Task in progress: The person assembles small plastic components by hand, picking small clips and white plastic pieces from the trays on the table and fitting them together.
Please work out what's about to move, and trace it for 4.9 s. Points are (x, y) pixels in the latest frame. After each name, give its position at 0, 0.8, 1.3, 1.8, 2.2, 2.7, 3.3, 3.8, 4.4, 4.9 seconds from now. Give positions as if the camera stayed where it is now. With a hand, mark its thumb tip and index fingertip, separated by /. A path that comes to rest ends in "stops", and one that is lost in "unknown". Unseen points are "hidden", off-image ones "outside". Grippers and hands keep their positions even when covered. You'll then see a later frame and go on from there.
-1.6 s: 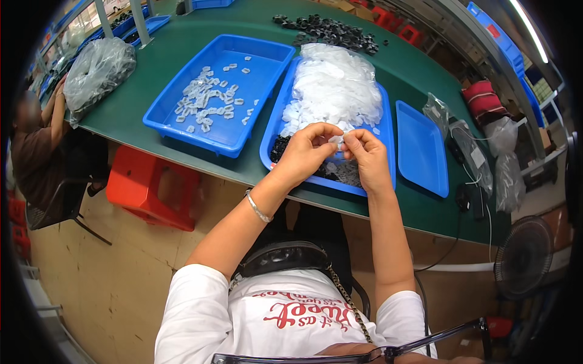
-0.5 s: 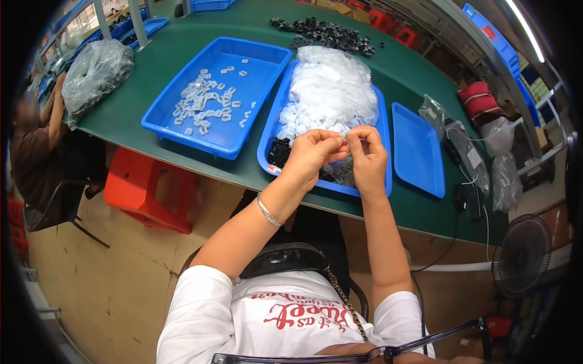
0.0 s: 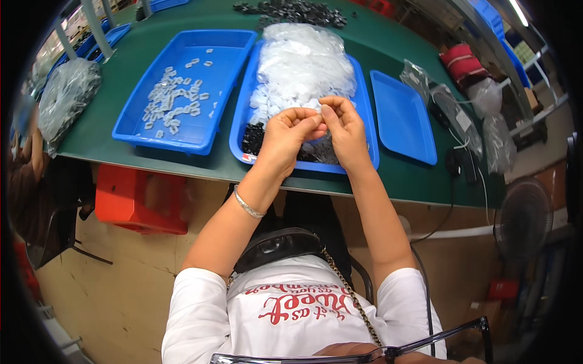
small translucent white plastic piece: (320, 111) (314, 119) (313, 120) (312, 120) (310, 121) (319, 117) (314, 113) (310, 116) (282, 117) (255, 118)
left hand: (317, 116)/(317, 114) (312, 117)/(305, 113) (310, 121)/(310, 115) (309, 121)/(310, 114) (307, 122)/(308, 115) (316, 117)/(315, 112) (303, 109)/(303, 103) (302, 113)/(302, 103) (281, 118)/(280, 108) (254, 111)/(252, 100)
right hand: (325, 108)/(322, 103) (319, 121)/(320, 113) (320, 121)/(321, 112) (318, 120)/(322, 113) (317, 121)/(319, 115) (323, 119)/(325, 113) (323, 120)/(321, 116) (315, 121)/(314, 117) (408, 179)/(411, 172) (456, 199)/(463, 193)

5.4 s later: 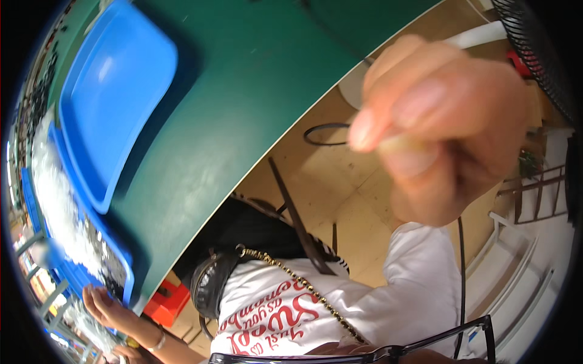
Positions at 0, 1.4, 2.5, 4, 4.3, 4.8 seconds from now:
left hand: (92, 293)/(86, 286) (84, 271)/(80, 260) (86, 271)/(80, 259) (85, 275)/(80, 266) stops
right hand: (383, 136)/(374, 110) (78, 261)/(77, 254) (102, 257)/(101, 254) (106, 258)/(103, 255) (110, 270)/(108, 264) (109, 266)/(109, 263)

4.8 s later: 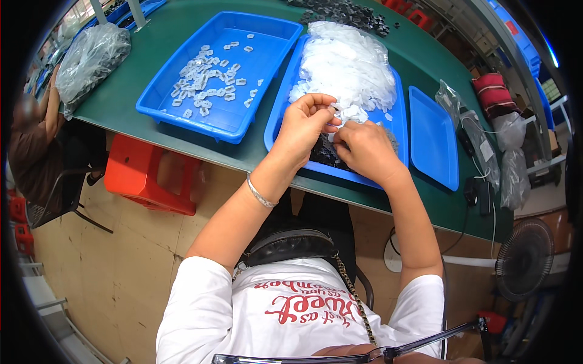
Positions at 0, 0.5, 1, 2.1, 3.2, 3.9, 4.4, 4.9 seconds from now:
small translucent white plastic piece: (334, 107) (334, 105) (338, 114) (339, 115) (347, 119) (348, 121) (348, 120) (268, 53)
left hand: (333, 110)/(334, 102) (333, 108)/(334, 101) (335, 113)/(337, 107) (335, 113)/(337, 108) (345, 124)/(349, 114) (345, 124)/(347, 113) (345, 125)/(348, 114) (261, 61)/(265, 52)
right hand: (343, 145)/(345, 146) (341, 146)/(342, 144) (345, 142)/(348, 139) (347, 136)/(351, 134) (355, 123)/(358, 117) (353, 125)/(354, 121) (353, 126)/(355, 122) (339, 143)/(342, 140)

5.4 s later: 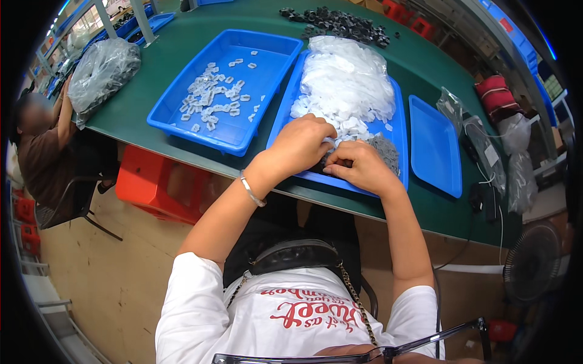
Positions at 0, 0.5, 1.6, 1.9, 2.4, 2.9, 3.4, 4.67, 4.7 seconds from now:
small translucent white plastic piece: (330, 141) (334, 132) (342, 131) (343, 131) (343, 130) (349, 132) (340, 127) (339, 132) (341, 133)
left hand: (328, 144)/(332, 136) (336, 127)/(334, 128) (339, 134)/(344, 126) (340, 130)/(341, 128) (340, 133)/(342, 129) (346, 136)/(345, 136) (337, 122)/(341, 124) (336, 132)/(341, 127) (337, 133)/(341, 128)
right hand: (330, 171)/(334, 165) (338, 147)/(340, 146) (352, 133)/(349, 129) (350, 137)/(354, 131) (349, 135)/(357, 130) (351, 137)/(360, 129) (373, 126)/(375, 126) (364, 138)/(366, 142) (361, 133)/(361, 139)

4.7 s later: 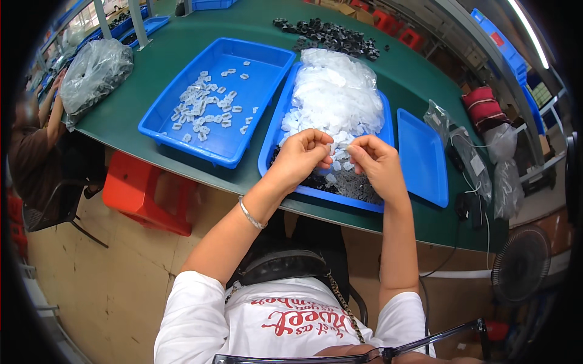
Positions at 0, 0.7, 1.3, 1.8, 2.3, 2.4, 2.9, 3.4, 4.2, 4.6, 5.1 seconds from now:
small translucent white plastic piece: (331, 147) (333, 146) (332, 144) (334, 147) (330, 148) (330, 147) (331, 146) (293, 104) hidden hidden hidden
left hand: (327, 147)/(331, 142) (331, 145)/(336, 142) (328, 147)/(334, 136) (330, 149)/(335, 139) (327, 149)/(331, 137) (325, 146)/(328, 133) (326, 147)/(330, 135) (287, 105)/(291, 98) (314, 156)/(311, 151) (317, 150)/(315, 146) (329, 129)/(333, 130)
right hand: (351, 147)/(351, 153) (343, 143)/(340, 134) (342, 149)/(340, 143) (340, 151)/(343, 142) (336, 153)/(336, 147) (337, 151)/(336, 146) (338, 150)/(337, 147) (327, 164)/(328, 160) (312, 185)/(317, 177) (318, 178)/(320, 174) (336, 154)/(335, 148)

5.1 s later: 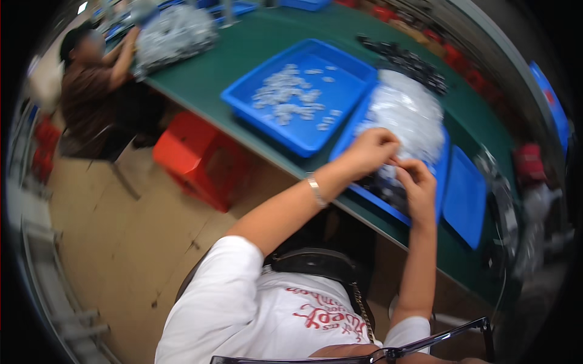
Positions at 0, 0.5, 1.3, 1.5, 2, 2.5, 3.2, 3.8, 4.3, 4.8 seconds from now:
left hand: (397, 147)/(400, 149) (397, 161)/(398, 155) (393, 154)/(394, 148) (394, 158)/(396, 150) (399, 165)/(402, 156) (396, 164)/(398, 159) (394, 168)/(396, 157) (391, 161)/(394, 154) (391, 153)/(392, 148) (390, 160)/(398, 154)
right hand: (398, 171)/(398, 165) (406, 165)/(407, 160) (401, 165)/(408, 163) (401, 165)/(407, 163) (404, 167)/(410, 154) (401, 169)/(405, 159) (399, 170)/(405, 160) (406, 193)/(409, 189) (414, 188)/(416, 188) (408, 159)/(409, 160)

